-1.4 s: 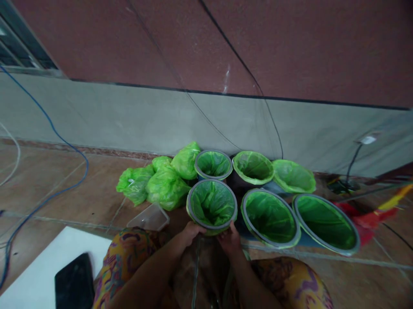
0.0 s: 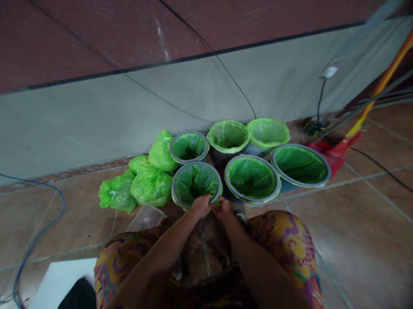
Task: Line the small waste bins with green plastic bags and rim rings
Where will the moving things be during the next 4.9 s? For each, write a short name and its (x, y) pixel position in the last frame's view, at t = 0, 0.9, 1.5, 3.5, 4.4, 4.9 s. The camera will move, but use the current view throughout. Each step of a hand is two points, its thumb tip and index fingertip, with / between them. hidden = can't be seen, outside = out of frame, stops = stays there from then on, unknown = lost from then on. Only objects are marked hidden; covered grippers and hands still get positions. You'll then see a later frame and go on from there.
small waste bin with green liner and grey rim ring: (197, 186) (198, 185) (198, 185) (194, 186) (195, 188) (191, 194)
left hand: (215, 205)/(213, 201) (214, 201)/(212, 197) (209, 200)/(211, 201) (207, 186)/(207, 187) (202, 194)/(202, 191) (203, 211)/(205, 207)
right hand: (217, 197)/(216, 196) (219, 191)/(217, 192) (220, 192)/(221, 191) (218, 189)/(218, 193) (220, 190)/(215, 194) (216, 188)/(217, 194)

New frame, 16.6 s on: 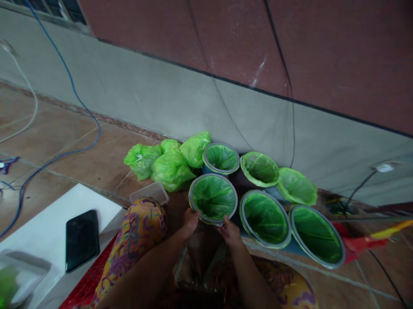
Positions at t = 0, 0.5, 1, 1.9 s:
left hand: (201, 212)/(199, 213) (202, 211)/(200, 213) (199, 209)/(200, 210) (209, 221)/(208, 224)

